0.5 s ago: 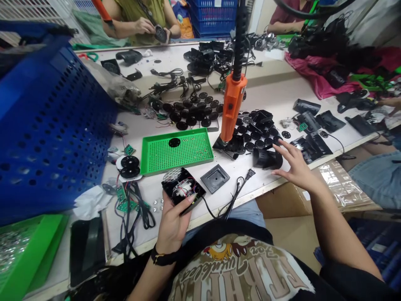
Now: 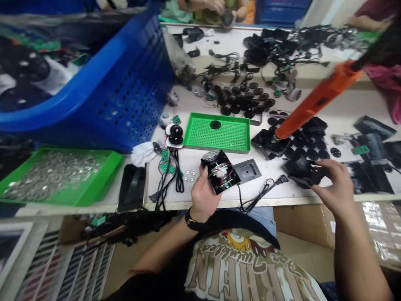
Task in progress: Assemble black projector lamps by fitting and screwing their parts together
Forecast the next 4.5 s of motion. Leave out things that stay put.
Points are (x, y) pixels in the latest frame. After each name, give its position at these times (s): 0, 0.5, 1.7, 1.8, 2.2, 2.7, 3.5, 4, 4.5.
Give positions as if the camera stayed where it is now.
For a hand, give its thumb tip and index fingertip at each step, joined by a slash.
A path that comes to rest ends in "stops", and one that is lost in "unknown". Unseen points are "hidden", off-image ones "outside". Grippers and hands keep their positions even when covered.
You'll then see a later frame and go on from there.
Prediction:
black lamp body with wiring and power cord: (220, 172) (216, 172) (230, 205) (228, 200) (219, 181) (223, 180) (223, 175) (219, 177) (215, 172)
black housing half with bracket: (302, 168) hidden (229, 192) (221, 186) (217, 170) (219, 169) (222, 168) (219, 171) (213, 164)
left hand: (210, 167)/(213, 157) (196, 164)/(208, 155) (217, 173)/(224, 174) unknown

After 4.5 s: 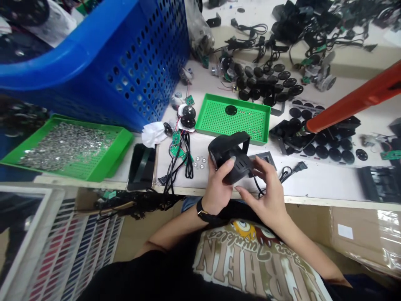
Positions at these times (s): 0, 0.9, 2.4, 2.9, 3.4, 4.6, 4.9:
black lamp body with wiring and power cord: (231, 162) (248, 186) (237, 180) (228, 173) stops
black housing half with bracket: (232, 154) (252, 191) (238, 170) (227, 164) stops
orange electric screwdriver: (356, 98) (356, 98) (356, 98) (341, 134) hidden (334, 142) (330, 149)
left hand: (232, 158)/(222, 145) (255, 221)/(242, 169) (244, 186)/(236, 165) (233, 175)/(225, 159) (229, 171)/(222, 159) (228, 169)/(222, 154) (227, 169)/(222, 154)
right hand: (240, 187)/(255, 158) (271, 179)/(252, 162) (314, 138)/(386, 112) outside/(332, 108) unknown

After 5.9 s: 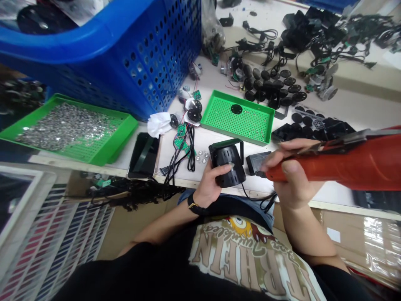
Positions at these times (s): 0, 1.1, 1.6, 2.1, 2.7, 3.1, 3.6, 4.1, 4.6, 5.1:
black lamp body with wiring and power cord: (228, 166) (234, 164) (238, 164) (242, 172) (244, 177) (240, 174) (246, 174) (236, 163) (237, 160) (245, 170)
black housing half with bracket: (228, 157) (233, 155) (240, 156) (241, 162) (242, 167) (241, 165) (248, 165) (238, 155) (240, 151) (249, 161)
orange electric screwdriver: (341, 163) (336, 187) (328, 196) (331, 160) (333, 165) (362, 166) (367, 158) (367, 122) (382, 94) (382, 94)
left hand: (232, 165)/(227, 150) (240, 163)/(228, 154) (248, 164)/(233, 155) (255, 174)/(238, 160) (257, 178)/(240, 164) (247, 174)/(239, 159) (255, 177)/(239, 162) (233, 153)/(240, 155) (234, 158)/(244, 152) (248, 174)/(241, 152)
right hand: (288, 163)/(288, 143) (314, 177)/(318, 165) (272, 185)/(280, 182) (285, 143)/(288, 153) (273, 153)/(281, 157) (354, 145)/(352, 142) (308, 142)/(311, 150) (326, 117)/(336, 112) (271, 163)/(292, 139) (268, 163)/(268, 152)

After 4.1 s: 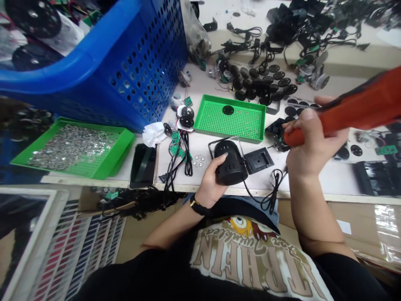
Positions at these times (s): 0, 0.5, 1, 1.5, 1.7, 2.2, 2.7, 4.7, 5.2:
black lamp body with wiring and power cord: (229, 164) (230, 159) (237, 168) (243, 169) (243, 171) (226, 161) (227, 161) outside outside
black housing half with bracket: (230, 156) (230, 150) (239, 160) (244, 161) (243, 162) (225, 151) (225, 151) outside outside
orange electric screwdriver: (351, 109) (364, 76) stops
left hand: (226, 154)/(233, 154) (225, 159)/(237, 152) (241, 173)/(234, 152) (244, 172)/(236, 154) (240, 173)/(240, 159) (217, 157)/(233, 151) (212, 148)/(231, 148) unknown
right hand: (305, 109)/(316, 102) (262, 160)/(277, 135) (258, 160)/(256, 150) (261, 161)/(258, 150) (256, 162)/(256, 151) (256, 165)/(255, 152) (244, 181)/(245, 159) outside outside

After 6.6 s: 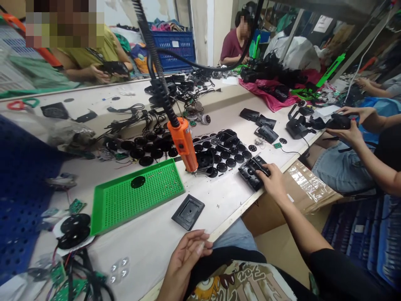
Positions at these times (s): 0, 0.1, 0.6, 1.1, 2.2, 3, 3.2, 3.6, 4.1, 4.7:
black hollow housing half: (251, 176) (243, 181) (228, 190) stops
black hollow housing half: (261, 166) (253, 172) (242, 177) stops
motor with round disc and wired circuit board: (258, 142) (258, 142) (258, 142) (265, 145) (256, 167) (258, 168) (258, 168) (258, 168) (262, 168) (349, 133)
left hand: (201, 240)/(204, 232) (201, 239)/(205, 231) (205, 235)/(208, 229) (205, 234)/(207, 228) (208, 230)/(208, 227) (209, 229)/(209, 227) (209, 228)/(209, 227) (209, 229)/(208, 226) (209, 228)/(209, 227) (207, 232)/(207, 227)
right hand: (257, 170)/(258, 167) (248, 176)/(248, 173) (262, 162)/(262, 154) (269, 147)/(269, 142) (258, 157)/(262, 164) (258, 162)/(262, 164) (259, 162)/(262, 165) (260, 162)/(262, 165) (267, 171)/(265, 171) (362, 130)/(358, 132)

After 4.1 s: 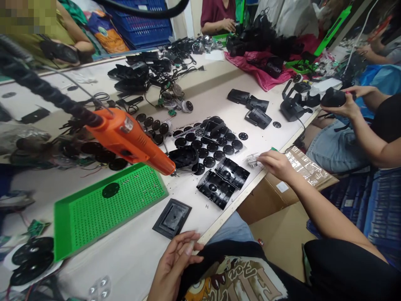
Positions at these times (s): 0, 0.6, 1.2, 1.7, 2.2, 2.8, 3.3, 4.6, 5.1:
black hollow housing half: (216, 189) (216, 189) (216, 189) (216, 189) (216, 189) (216, 189) (213, 186) (159, 277) (164, 267)
motor with round disc and wired circuit board: (253, 160) (352, 111) (301, 166) outside outside (199, 256) (222, 213) outside outside
left hand: (193, 240)/(196, 233) (191, 244)/(194, 233) (188, 252)/(197, 241) (153, 286)/(182, 228) (169, 236)/(194, 231) (194, 226)/(215, 220) (218, 196)/(203, 182) (123, 274)/(149, 246) (128, 259)/(155, 243)
right hand: (259, 163)/(257, 161) (366, 107)/(361, 109) unknown

